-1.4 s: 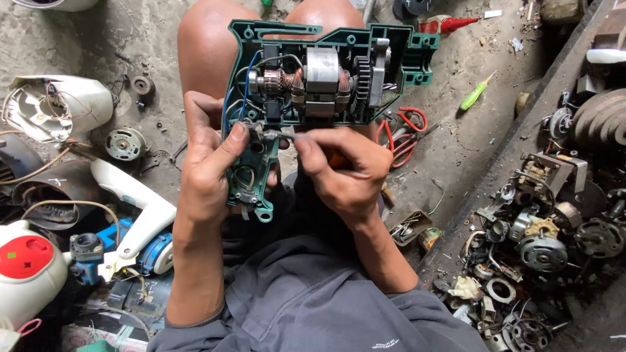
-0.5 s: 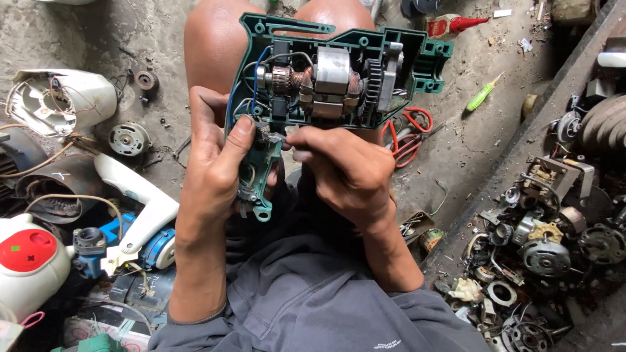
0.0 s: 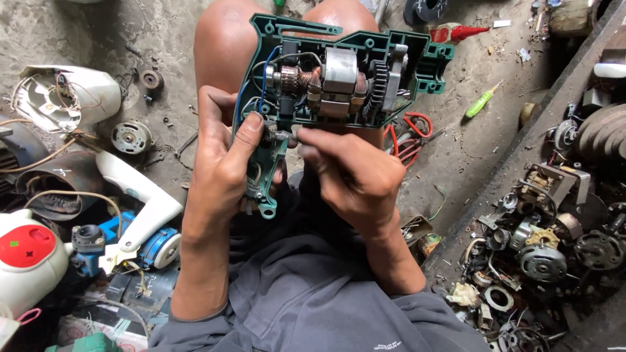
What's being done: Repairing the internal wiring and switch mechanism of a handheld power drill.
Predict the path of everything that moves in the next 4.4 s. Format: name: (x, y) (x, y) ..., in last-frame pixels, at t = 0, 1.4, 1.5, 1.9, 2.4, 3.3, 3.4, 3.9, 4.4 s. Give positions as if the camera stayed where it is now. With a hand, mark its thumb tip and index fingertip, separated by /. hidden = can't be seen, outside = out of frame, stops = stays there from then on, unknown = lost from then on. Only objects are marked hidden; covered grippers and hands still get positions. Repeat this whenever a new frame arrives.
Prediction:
orange-handled screwdriver: hidden (335, 153) (335, 149) (310, 145) (306, 140) (298, 136) (298, 131) (346, 152) (352, 152)
left hand: (259, 121)/(238, 111) (272, 132)/(234, 94) (254, 133)/(232, 95) (243, 139)/(246, 127) (246, 143)/(247, 124) (261, 129)/(238, 123) stops
right hand: (309, 151)/(306, 133) (316, 137)/(319, 154) (313, 138)/(316, 149) (310, 143)/(306, 142) (305, 143)/(308, 141) (309, 135)/(321, 131) (308, 132)/(322, 131) (318, 133)/(319, 134) (318, 136)/(327, 136)

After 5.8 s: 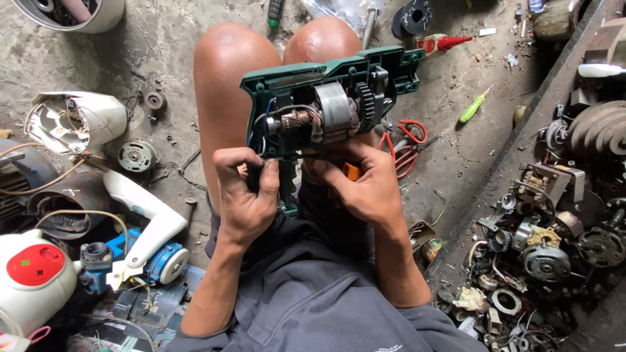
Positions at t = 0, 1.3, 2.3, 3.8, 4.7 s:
orange-handled screwdriver: (348, 170) (334, 174) (323, 177) (299, 159) (295, 155)
left hand: (268, 161)/(253, 162) (267, 185)/(259, 121) (246, 174)/(244, 123) (262, 178)/(249, 132) (248, 152)/(237, 128)
right hand: (310, 162)/(315, 158) (298, 160)/(312, 163) (286, 161)/(302, 161) (311, 173)/(321, 157) (303, 166)/(308, 154)

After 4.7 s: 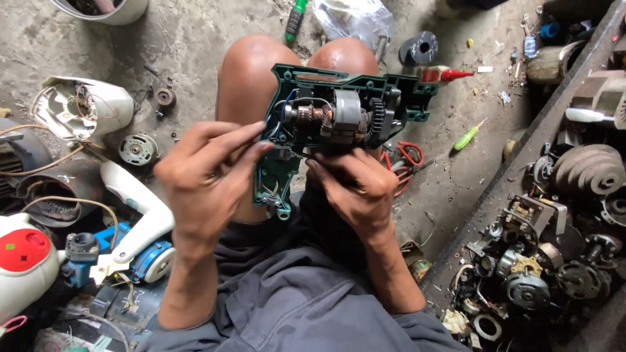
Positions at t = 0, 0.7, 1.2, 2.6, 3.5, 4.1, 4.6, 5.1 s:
left hand: (266, 147)/(260, 124) (272, 140)/(274, 120) (270, 131)/(268, 120) (265, 109)/(259, 100) (269, 130)/(268, 125) (271, 162)/(257, 124) (274, 180)/(262, 118) (271, 170)/(260, 117)

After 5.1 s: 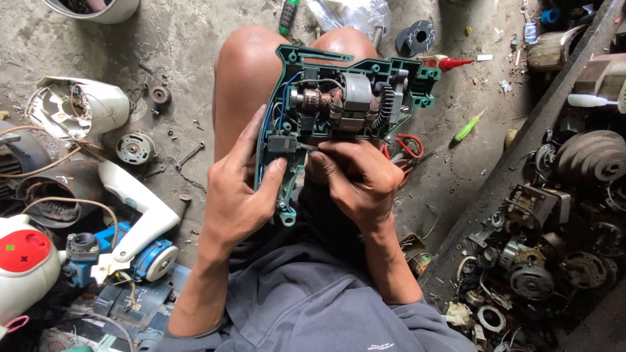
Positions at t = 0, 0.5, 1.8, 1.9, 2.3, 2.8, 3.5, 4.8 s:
opened green power drill: (344, 106) (338, 109) (336, 111) (337, 109) (339, 110) (338, 109) (335, 115) (340, 118)
orange-handled screwdriver: (311, 148) (355, 169) (348, 173) (349, 173) hidden hidden hidden hidden
black trigger switch: (282, 145) (287, 153) (291, 153) (300, 150) (314, 141) (318, 139) (305, 142) (282, 154)
left hand: (276, 166)/(264, 111) (277, 171)/(263, 141) (282, 157)/(277, 136) (289, 159)/(289, 134) (303, 166)/(308, 127) (305, 162)/(306, 138) (284, 144)/(290, 131) (271, 159)/(276, 145)
right hand: (316, 157)/(324, 145) (320, 156)/(327, 151) (317, 159)/(319, 154) (316, 163)/(321, 148) (321, 161)/(308, 154) (329, 156)/(312, 150) (326, 149)/(319, 140) (293, 162)/(289, 146)

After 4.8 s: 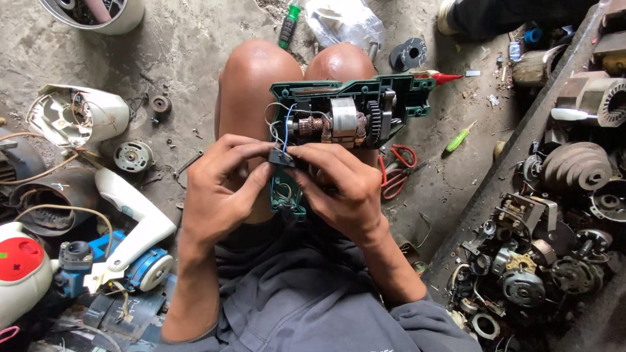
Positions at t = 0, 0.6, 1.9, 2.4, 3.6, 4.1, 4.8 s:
opened green power drill: (335, 123) (338, 123) (336, 118) (326, 141) (330, 191) (370, 139) (340, 69)
orange-handled screwdriver: hidden hidden hidden hidden hidden (391, 202) (356, 137)
black trigger switch: (281, 157) (283, 158) (276, 181) hidden hidden hidden hidden
left hand: (270, 162)/(275, 149) (289, 121)/(277, 111) (236, 184)/(234, 158) (284, 176)/(282, 156) (299, 217)/(284, 212) (319, 170)/(313, 160) (290, 108)/(285, 99)
right hand: (291, 165)/(288, 149) (292, 173)/(292, 153) (302, 194)/(291, 179) (328, 181)/(324, 165) (334, 232)/(331, 238) (364, 172)/(362, 177) (321, 116)/(327, 104)

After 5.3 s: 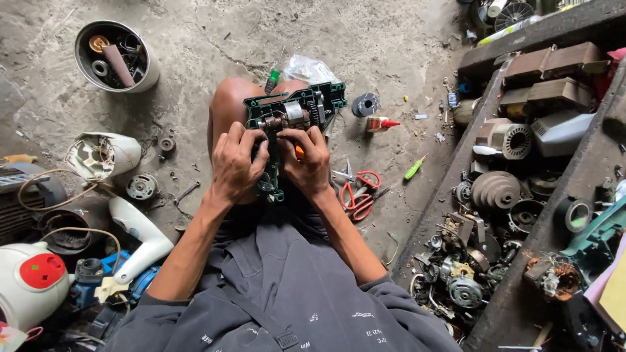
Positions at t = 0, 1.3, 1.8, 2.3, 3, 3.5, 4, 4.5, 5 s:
opened green power drill: (290, 115) (298, 213) (290, 177) (294, 148) (292, 147) (299, 149) (297, 144) (291, 138) (289, 136)
orange-handled screwdriver: (298, 151) hidden hidden hidden (315, 180) (300, 185) hidden hidden hidden
left hand: (266, 141)/(263, 136) (215, 250)/(230, 217) (247, 222)/(231, 196) (269, 163)/(261, 155) (274, 161)/(263, 159) (273, 166)/(273, 166) (274, 160)/(272, 159) (269, 162)/(266, 157) (267, 164)/(265, 158)
right hand: (280, 138)/(279, 135) (304, 224)/(312, 185) (304, 198)/(304, 145) (300, 170)/(302, 122) (298, 179)/(315, 151) (283, 173)/(291, 166) (277, 163)/(281, 161) (286, 155)/(287, 157) (274, 144)/(278, 142)

